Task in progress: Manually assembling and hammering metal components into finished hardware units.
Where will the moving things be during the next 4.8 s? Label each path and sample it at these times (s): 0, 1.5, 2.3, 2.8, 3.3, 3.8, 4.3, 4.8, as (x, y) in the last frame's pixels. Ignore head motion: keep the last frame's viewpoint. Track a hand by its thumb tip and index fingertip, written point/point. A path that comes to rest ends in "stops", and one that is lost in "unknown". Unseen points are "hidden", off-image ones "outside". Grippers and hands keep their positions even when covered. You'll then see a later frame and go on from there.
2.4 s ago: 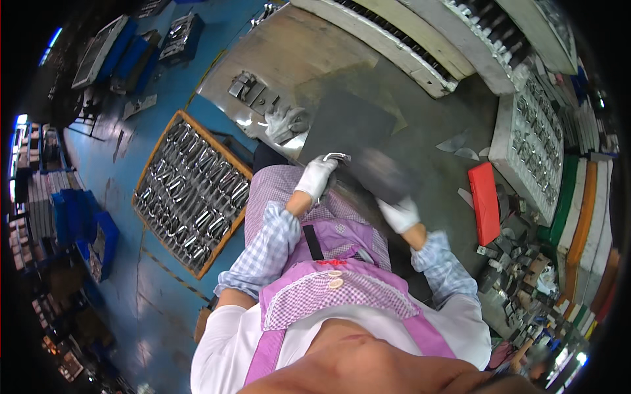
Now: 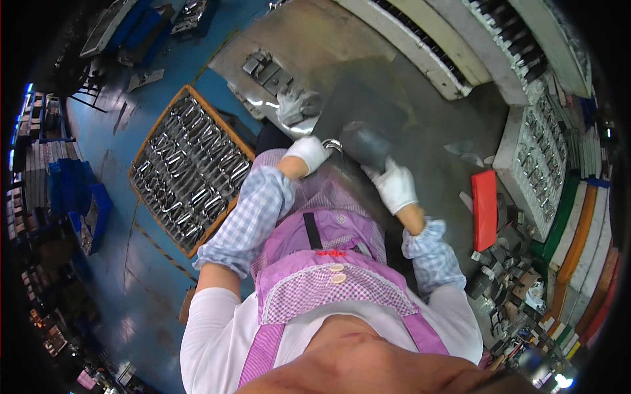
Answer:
black rubber mallet: (367, 148) (438, 159) stops
chrome forked metal tube: (330, 146) (256, 189) (193, 185) hidden hidden hidden hidden hidden
left hand: (325, 154)/(318, 155) (248, 174)/(257, 178) (191, 194)/(190, 189) (177, 159)/(162, 167) (178, 153)/(165, 161) (181, 147)/(163, 165) (168, 160)/(168, 165) (173, 152)/(168, 153)
right hand: (389, 181)/(392, 169) (369, 140)/(375, 122) (375, 137)/(385, 126) (374, 134)/(381, 123) (379, 137)/(388, 126) (378, 136)/(387, 125) (372, 137)/(379, 125) (372, 137)/(380, 126)

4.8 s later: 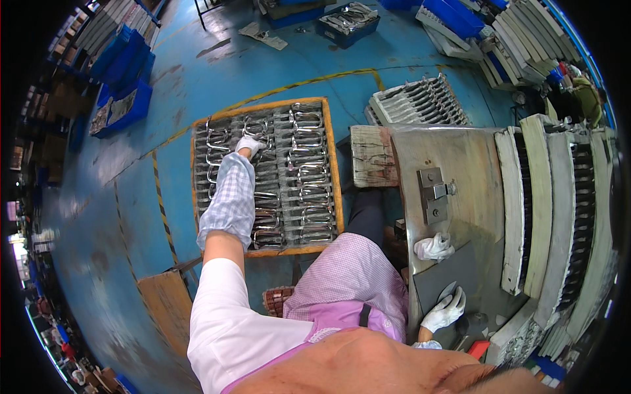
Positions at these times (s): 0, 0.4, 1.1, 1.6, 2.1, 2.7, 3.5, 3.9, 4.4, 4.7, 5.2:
black rubber mallet: (471, 327) (471, 327) (471, 327) (471, 327) (471, 327) (471, 327) (471, 327) (471, 327) (471, 327) (471, 332) (457, 325)
half-moon metal gauge plate: (447, 291) (447, 291) (447, 291) (447, 291) (447, 291) (449, 299) (421, 320) (423, 320) (442, 307) stops
chrome forked metal tube: hidden hidden hidden (465, 263) (465, 231) (415, 280) (386, 305) (389, 308) (411, 292) (415, 277) (409, 276)
left hand: (281, 147)/(274, 141) (291, 146)/(283, 141) (304, 165)/(290, 158) (478, 270)/(482, 264) (504, 218)/(488, 211) (438, 290)/(435, 290) (408, 308)/(414, 306) (419, 313)/(417, 310) (430, 299)/(421, 303) (425, 293)/(422, 291) (410, 289)/(407, 283)
right hand: (455, 301)/(464, 296) (457, 305)/(465, 300) (461, 288)/(465, 279) (462, 294)/(472, 268) (490, 292)/(491, 288) (456, 308)/(460, 306) (418, 329)/(437, 311) (419, 329)/(438, 309) (438, 314)/(451, 301) (460, 340)/(471, 340) (449, 332)/(457, 327)

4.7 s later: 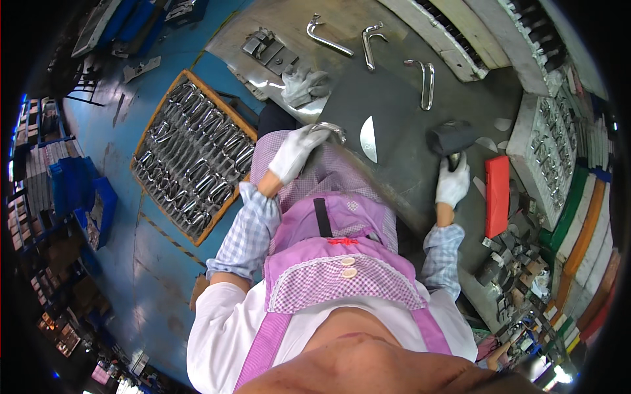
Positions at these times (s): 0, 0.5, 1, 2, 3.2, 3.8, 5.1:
black rubber mallet: (452, 142) (421, 142) (463, 159) stops
half-moon metal gauge plate: (368, 139) (368, 139) (360, 143) (315, 158) (357, 121) (357, 121) (341, 154)
chrome forked metal tube: (328, 131) (335, 135) (328, 161) (319, 181) (200, 160) hidden hidden
chrome forked metal tube: (426, 82) (426, 82) (426, 82) (426, 82) (426, 82) (422, 75) (324, 173)
left hand: (325, 135)/(329, 137) (329, 144)/(324, 142) (327, 152)/(331, 149) (307, 158)/(317, 154) (198, 156)/(197, 152) (343, 149)/(347, 141) (320, 147)/(325, 153)
right hand: (446, 158)/(460, 151) (414, 157)/(422, 145) (354, 153)/(367, 129) (314, 174)/(311, 140) (384, 115)/(380, 99) (423, 93)/(438, 85) (337, 166)/(344, 135)

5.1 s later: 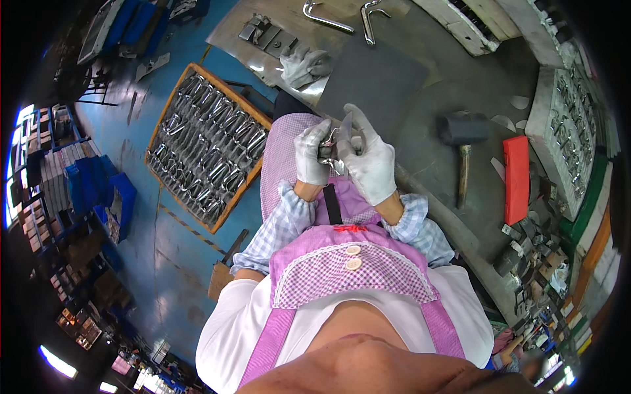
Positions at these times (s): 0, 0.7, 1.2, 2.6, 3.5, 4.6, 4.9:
half-moon metal gauge plate: (346, 131) (386, 117) (386, 117) (333, 140) (377, 100) stops
chrome forked metal tube: (330, 153) (334, 130) (359, 119) (326, 161) (200, 138) hidden hidden
left hand: (325, 125)/(332, 132) (332, 115)/(342, 124) (364, 140)/(337, 135) (321, 136)/(327, 137) (201, 140)/(199, 138) (175, 123)/(172, 128) (159, 128)/(156, 129)
right hand: (342, 144)/(349, 112) (439, 135)/(451, 122) (427, 151)/(424, 151) (336, 145)/(338, 115) (405, 91)/(417, 77) (403, 93)/(415, 82) (403, 93)/(411, 81)

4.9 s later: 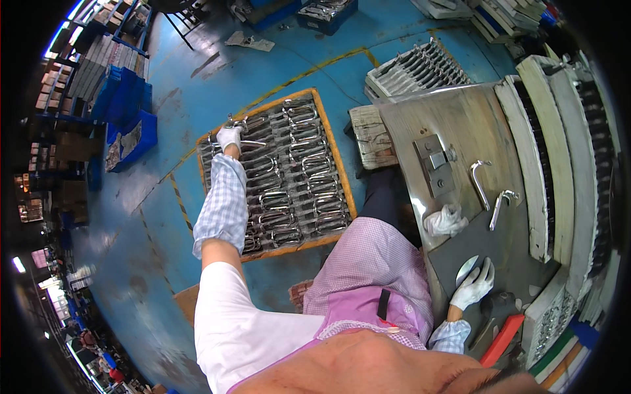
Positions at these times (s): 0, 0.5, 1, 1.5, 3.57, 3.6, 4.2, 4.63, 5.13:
black rubber mallet: (496, 310) (496, 310) (496, 310) (496, 310) (496, 310) (496, 310) (496, 310) (499, 308) (521, 311)
half-moon metal gauge plate: (466, 268) (466, 268) (466, 268) hidden (468, 276) (469, 276) (442, 298) (460, 284) (460, 284)
bunch of chrome forked tubes: (240, 134) (420, 246) (507, 247) (503, 244) stops
chrome forked metal tube: hidden hidden hidden (480, 273) (439, 289) (439, 285) (423, 307) (426, 271) (442, 248)
left hand: (235, 128)/(228, 125) (414, 246)/(420, 217) (509, 234)/(506, 225) (482, 266)/(475, 259) (442, 288)/(438, 283) (441, 286)/(438, 283) (437, 289)/(434, 295) (432, 278)/(427, 264) (431, 257)/(429, 251)
right hand: (479, 266)/(487, 258) (433, 265)/(445, 233) (505, 268)/(507, 257) (474, 292)/(478, 281) (461, 285)/(476, 279) (458, 283)/(473, 276) (435, 313)/(452, 288) (487, 318)/(505, 307) (481, 326)/(481, 326)

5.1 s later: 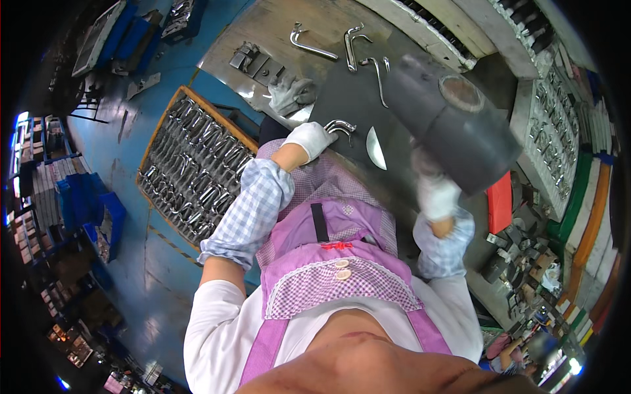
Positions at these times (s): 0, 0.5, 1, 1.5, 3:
black rubber mallet: (454, 128) (443, 146) (443, 146) (443, 146) hidden
half-moon metal gauge plate: (375, 149) (375, 149) (345, 164) (339, 154) (215, 181)
chrome forked metal tube: (337, 128) (347, 159) (330, 184) (285, 177) (168, 161)
left hand: (329, 142)/(330, 139) (346, 167)/(340, 161) (332, 165)/(336, 163) (276, 158)/(288, 164) (164, 159)/(162, 160)
right hand: (404, 173)/(407, 172) (393, 157)/(403, 146) (342, 176)/(348, 145) (338, 155)/(334, 142) (197, 153)/(220, 140)

